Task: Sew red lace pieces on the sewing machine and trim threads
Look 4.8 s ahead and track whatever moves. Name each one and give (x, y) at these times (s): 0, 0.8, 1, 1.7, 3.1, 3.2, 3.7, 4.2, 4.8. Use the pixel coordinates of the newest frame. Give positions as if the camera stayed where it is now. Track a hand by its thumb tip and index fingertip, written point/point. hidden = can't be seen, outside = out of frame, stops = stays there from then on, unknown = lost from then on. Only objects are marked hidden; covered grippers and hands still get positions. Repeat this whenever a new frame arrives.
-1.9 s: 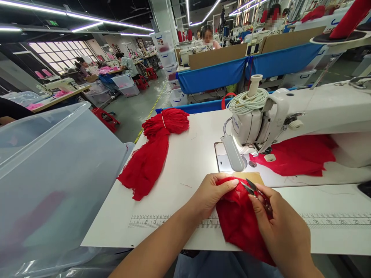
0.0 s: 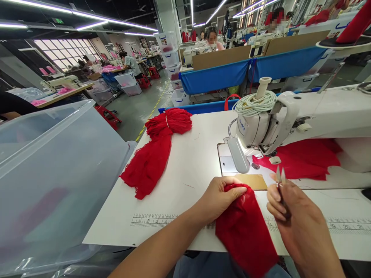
red-handled thread snips: (282, 193) (272, 197) (268, 196) (259, 194) (265, 195) (263, 194) (261, 195) (281, 194) (311, 192)
left hand: (252, 190)/(248, 199) (261, 194)/(250, 205) (259, 193)/(248, 203) (254, 190)/(250, 197) (249, 185)/(245, 188) (248, 185)/(244, 187) (250, 186)/(245, 188) (248, 185)/(243, 189) (250, 187)/(243, 192)
right hand: (274, 181)/(271, 184) (256, 186)/(258, 196) unknown

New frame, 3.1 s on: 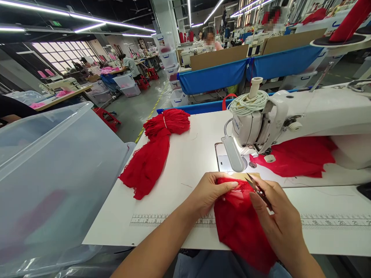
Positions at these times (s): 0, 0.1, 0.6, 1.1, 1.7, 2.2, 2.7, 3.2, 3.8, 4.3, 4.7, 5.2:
red-handled thread snips: (260, 193) (258, 193) (256, 193) (275, 192) (304, 189) (262, 195) (267, 192) (261, 193) (254, 194) (255, 195) (257, 192) (272, 194)
left hand: (244, 184)/(241, 187) (243, 183)/(240, 186) (245, 185)/(241, 187) (242, 184)/(238, 187) (244, 185)/(238, 191) (247, 188)/(242, 192) (245, 186)/(240, 190) (245, 187)/(241, 187) (242, 185)/(239, 186) (243, 184)/(239, 188) (246, 190)/(238, 195) (245, 188)/(239, 193)

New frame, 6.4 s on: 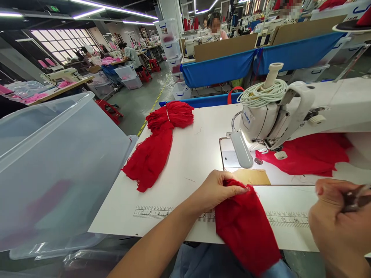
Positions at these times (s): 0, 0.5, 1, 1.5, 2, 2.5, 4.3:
red lace fabric piece: (246, 226) (245, 224) (247, 226) (251, 219) (257, 225) (255, 224) (251, 217)
red-handled thread snips: (265, 191) (265, 187) (293, 180) (324, 181) (313, 193) (274, 197) (303, 188)
left hand: (253, 191)/(240, 196) (253, 192)/(241, 184) (260, 199)/(242, 190) (239, 178)/(233, 184) (266, 194)/(273, 201) (276, 188)/(268, 191) (176, 271)/(187, 261)

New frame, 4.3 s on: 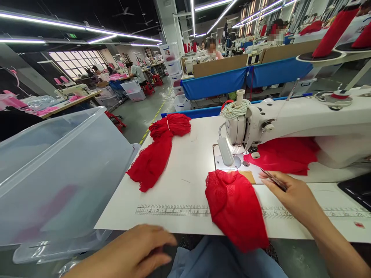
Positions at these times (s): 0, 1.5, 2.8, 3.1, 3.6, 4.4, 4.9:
red-handled thread snips: (275, 181) (243, 184) (242, 180) (249, 176) (251, 174) (240, 181) (242, 181)
left hand: (171, 246)/(180, 241) (240, 180)/(238, 185) (237, 181)/(239, 183) (237, 180)/(236, 184) (238, 182)/(237, 183) (236, 178)/(236, 186) (236, 180)/(239, 188)
right hand: (263, 180)/(260, 176) (241, 180)/(233, 176) (236, 177)/(233, 176) (242, 172)/(241, 176) (244, 170)/(244, 178) (242, 183)/(240, 177) (243, 181)/(238, 179)

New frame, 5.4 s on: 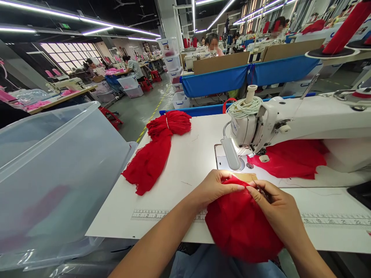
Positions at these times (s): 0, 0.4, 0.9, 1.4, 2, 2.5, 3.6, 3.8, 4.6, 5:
red lace fabric piece: (241, 222) (242, 221) (241, 222) (234, 223) (243, 222) (262, 239) (240, 229) (242, 234) stops
red-handled thread snips: (262, 192) (280, 188) (299, 202) (308, 208) stops
left hand: (246, 186)/(242, 190) (244, 186)/(240, 189) (220, 170)/(224, 176) (234, 192)/(223, 190) (237, 190)/(235, 188) (258, 224)/(249, 227) (242, 193)/(241, 202) (241, 192)/(241, 206) (251, 217)/(237, 197) (241, 197)/(238, 199)
right hand: (248, 187)/(247, 189) (260, 181)/(260, 182) (297, 205)/(296, 195) (250, 229)/(244, 220) (246, 227)/(238, 210) (262, 195)/(250, 186) (250, 201)/(248, 187) (241, 201)/(248, 188) (245, 209)/(250, 209) (246, 203)/(246, 206)

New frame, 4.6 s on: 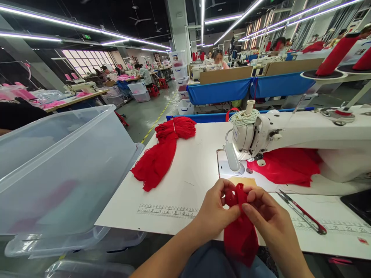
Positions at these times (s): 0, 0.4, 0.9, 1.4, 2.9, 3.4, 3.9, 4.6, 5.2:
red lace fabric piece: (240, 225) (239, 226) (243, 230) (212, 178) (241, 165) stops
left hand: (247, 211)/(236, 193) (239, 192)/(236, 195) (236, 196)/(233, 201) (219, 198)/(225, 208) (239, 163)/(237, 162) (233, 171)/(230, 173) (232, 170)/(229, 175) (229, 168)/(230, 171) (237, 171)/(233, 176)
right hand: (242, 202)/(247, 204) (244, 199)/(243, 202) (241, 200)/(238, 202) (231, 192)/(223, 200) (251, 171)/(245, 176) (245, 172)/(241, 174) (245, 174)/(237, 175) (240, 172)/(240, 175) (247, 172)/(238, 174)

